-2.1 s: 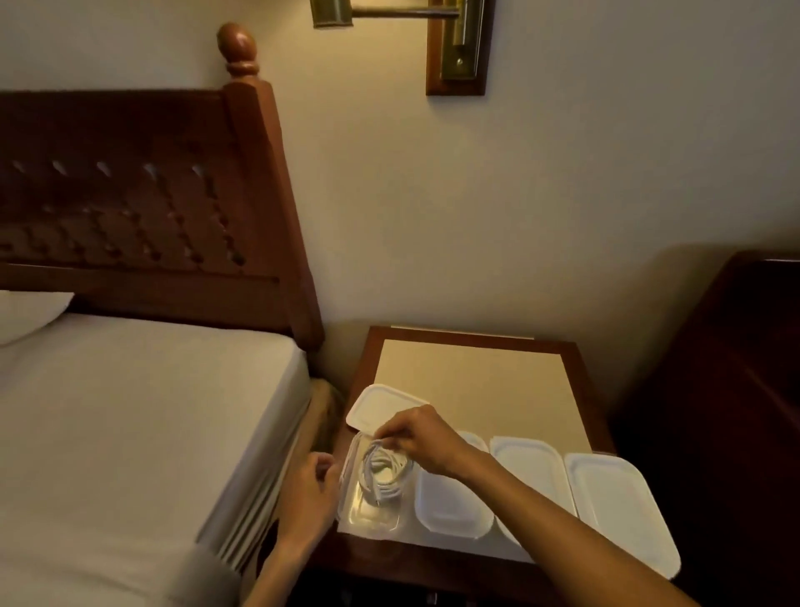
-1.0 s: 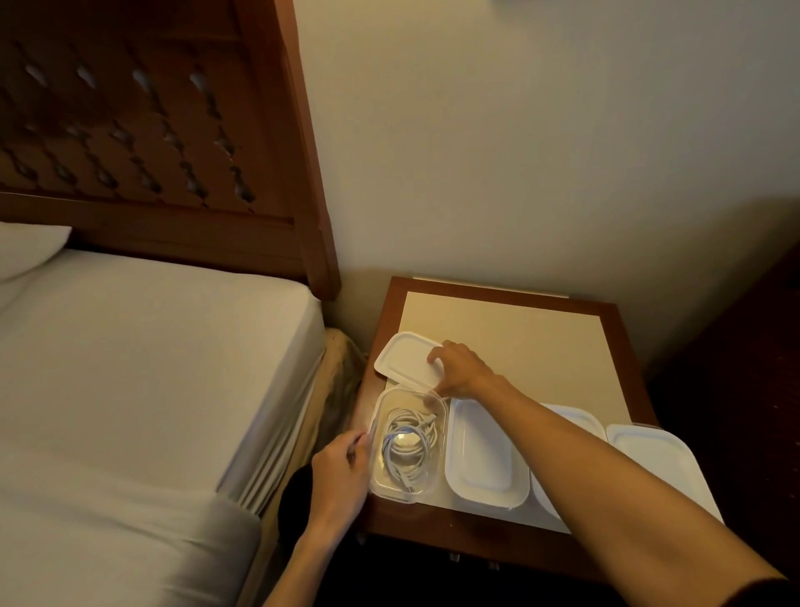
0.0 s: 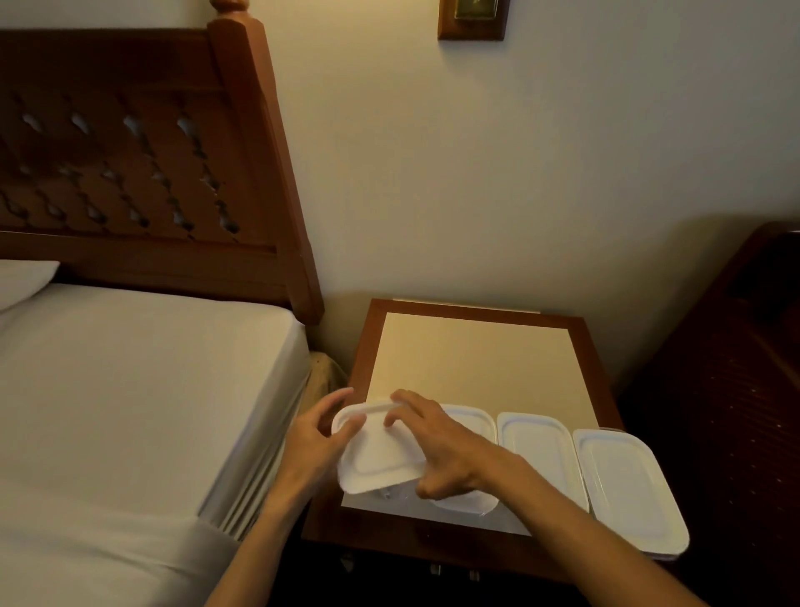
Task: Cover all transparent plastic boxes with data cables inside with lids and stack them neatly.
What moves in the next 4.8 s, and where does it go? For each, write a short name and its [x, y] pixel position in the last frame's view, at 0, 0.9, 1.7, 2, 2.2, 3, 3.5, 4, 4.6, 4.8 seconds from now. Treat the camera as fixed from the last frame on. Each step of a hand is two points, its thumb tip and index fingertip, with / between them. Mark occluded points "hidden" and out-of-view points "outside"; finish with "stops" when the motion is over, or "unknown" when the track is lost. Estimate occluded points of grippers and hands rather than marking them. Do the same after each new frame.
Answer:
white plastic lid: [382, 447] [384, 450] [391, 452] [402, 461] [402, 461] [402, 461] [402, 461] [402, 461] hidden hidden
plastic box with white lid: [465, 458] [465, 458] [465, 458] [465, 458] [465, 458] [463, 419] [451, 449] [449, 463] [457, 480] [486, 471]
left hand: [363, 412]/[356, 389] [354, 440]/[345, 433] [377, 429]/[372, 394] [392, 438]/[391, 401] [393, 437]/[392, 401] [377, 444]/[377, 432] [420, 392]/[425, 398] [396, 416]/[404, 425] [393, 426]/[408, 440] [410, 416]/[418, 421]
right hand: [405, 488]/[385, 419] [381, 447]/[397, 407] [389, 445]/[400, 406] [440, 448]/[448, 409] [440, 446]/[447, 406] [485, 454]/[479, 446] [502, 430]/[487, 420] [466, 427]/[459, 427] [450, 436]/[440, 449] [493, 411]/[486, 415]

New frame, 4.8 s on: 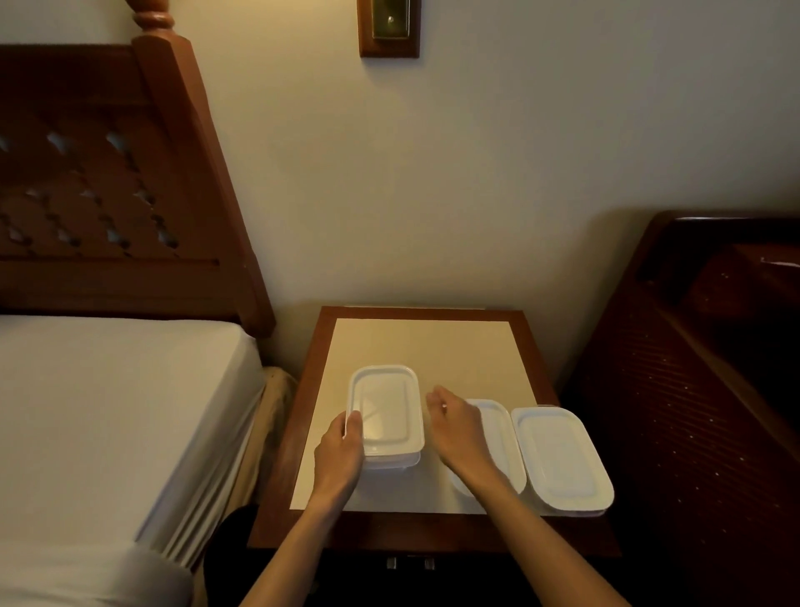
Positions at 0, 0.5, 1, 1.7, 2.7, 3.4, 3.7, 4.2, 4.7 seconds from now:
transparent plastic box: [386, 466] [386, 466] [386, 466] [386, 466] [386, 466] [386, 466] [386, 466] [386, 466] [399, 455]
plastic box with white lid: [385, 415] [403, 435] stops
plastic box with white lid: [491, 448] [465, 441] [482, 408] [410, 392] [404, 421] stops
plastic box with white lid: [561, 459] [561, 459] [561, 459] [561, 459] [561, 459] [417, 359] [403, 370] [402, 375] [403, 377]
left hand: [355, 408]/[364, 414] [360, 411]/[368, 421] [363, 411]/[367, 416] [354, 406]/[375, 414] [365, 375]/[365, 374] [356, 391]/[382, 389] [364, 402]/[384, 398] [344, 384]/[364, 380] [392, 377]/[377, 406]
right hand: [432, 395]/[428, 401] [421, 459]/[466, 424] [437, 421]/[503, 378] [422, 426]/[371, 382] [489, 412]/[537, 388] [435, 416]/[364, 328] [428, 422]/[344, 378] [433, 419]/[373, 331] [435, 424]/[411, 435]

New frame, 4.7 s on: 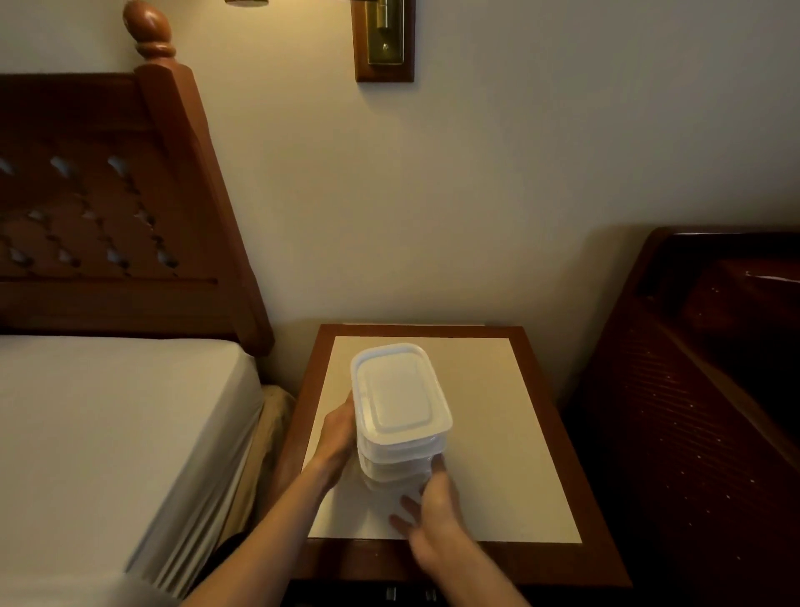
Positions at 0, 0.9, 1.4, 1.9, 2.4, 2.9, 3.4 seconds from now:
transparent plastic box: [396, 479] [391, 465] [379, 423] [356, 340] stops
plastic box with white lid: [399, 466] [389, 450] [376, 387] [349, 301] stops
plastic box with white lid: [401, 451] [389, 432] [376, 373] [350, 290] [352, 287] stops
plastic box with white lid: [400, 398] [392, 389] [377, 356] [356, 287] [359, 283] stops
left hand: [389, 398]/[374, 428] [348, 391]/[370, 389] [337, 361]/[356, 355] [326, 290]/[348, 298] [321, 284]/[352, 296] [333, 308]/[345, 316] [326, 300]/[338, 311]
right hand: [433, 447]/[409, 458] [448, 378]/[412, 399] [412, 379]/[398, 383] [383, 320]/[373, 323] [388, 316]/[380, 323] stops

